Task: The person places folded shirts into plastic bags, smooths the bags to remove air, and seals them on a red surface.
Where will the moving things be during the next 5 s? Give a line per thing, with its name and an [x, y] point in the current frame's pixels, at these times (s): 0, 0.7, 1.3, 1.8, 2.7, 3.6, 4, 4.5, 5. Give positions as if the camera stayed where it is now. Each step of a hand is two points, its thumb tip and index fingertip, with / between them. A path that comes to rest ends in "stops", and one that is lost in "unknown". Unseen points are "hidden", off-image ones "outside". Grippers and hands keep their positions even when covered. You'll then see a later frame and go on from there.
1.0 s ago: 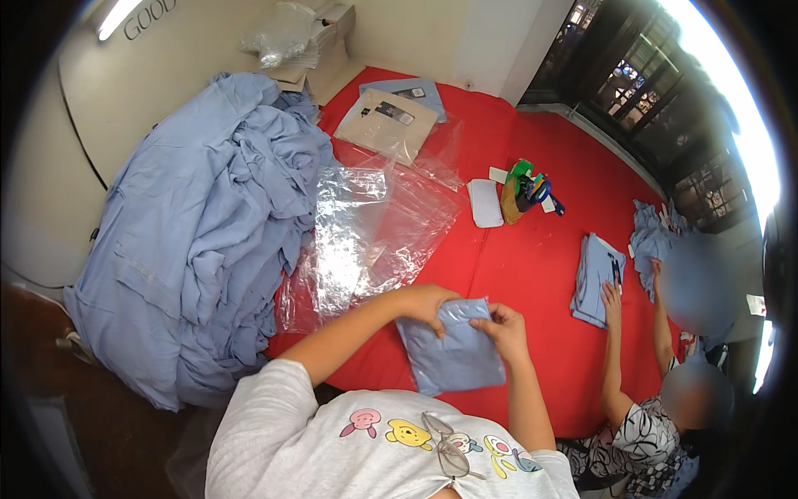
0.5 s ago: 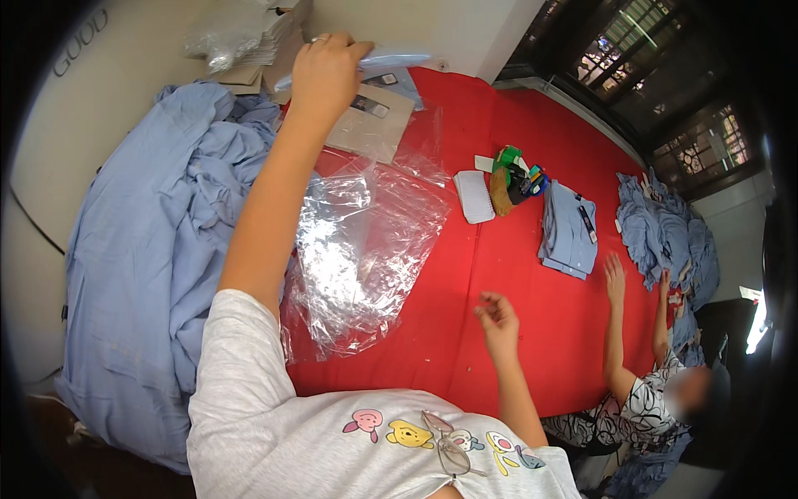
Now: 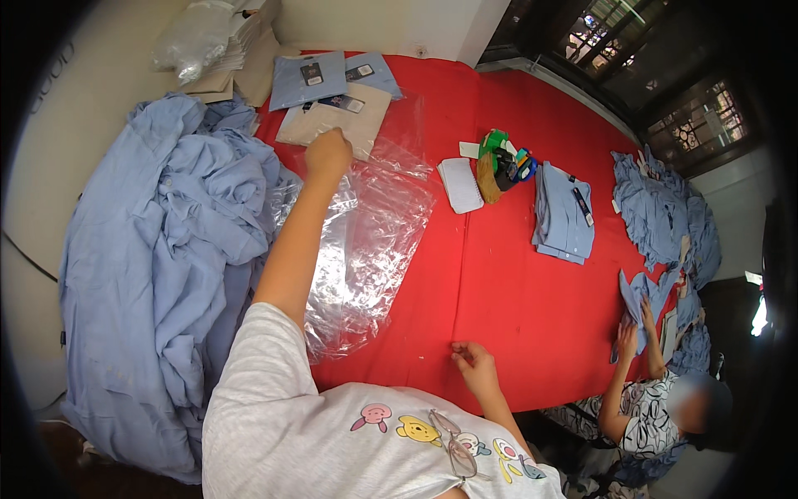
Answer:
clear plastic bag: [364, 231] [497, 346] [505, 376] [518, 369] [489, 404] [496, 431] [531, 432] [535, 425] [563, 432]
folded blue shirt with dark hang tag: [564, 212] [564, 212] [562, 213] [515, 272] [489, 339] [480, 345] [487, 383] stops
left hand: [348, 138]/[336, 138] [498, 342]/[501, 348] [542, 234]/[571, 225] [490, 304]/[521, 287] [458, 361]/[449, 355] [496, 318]/[496, 292] [528, 407]/[522, 376] [534, 427]/[523, 426] [534, 444]/[546, 439]
right hand: [455, 357]/[456, 347] [520, 372]/[512, 307] [531, 386]/[536, 372] [551, 377]/[560, 361] [511, 365]/[511, 371] [527, 433]/[529, 411] [550, 433]/[559, 405] [572, 435]/[584, 428] [579, 427]/[586, 419]

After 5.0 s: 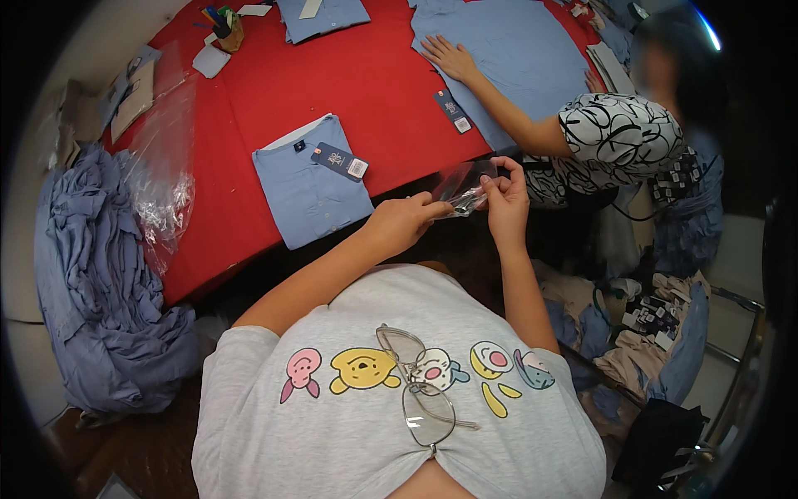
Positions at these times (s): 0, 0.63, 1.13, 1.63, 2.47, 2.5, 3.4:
clear plastic bag: [463, 192] [397, 232] [362, 229] [340, 245] [332, 237] [332, 236] [326, 235]
left hand: [430, 227]/[442, 212] [385, 250]/[389, 242] [344, 253]/[334, 251] [296, 255]/[295, 251] [276, 217]/[276, 216] [276, 217]/[276, 215] [275, 216]/[273, 208]
right hand: [483, 176]/[490, 162] [410, 221]/[396, 216] [384, 195]/[380, 192] [375, 194]/[377, 193] [370, 197]/[375, 192] [371, 197]/[375, 192] [370, 199]/[367, 196]

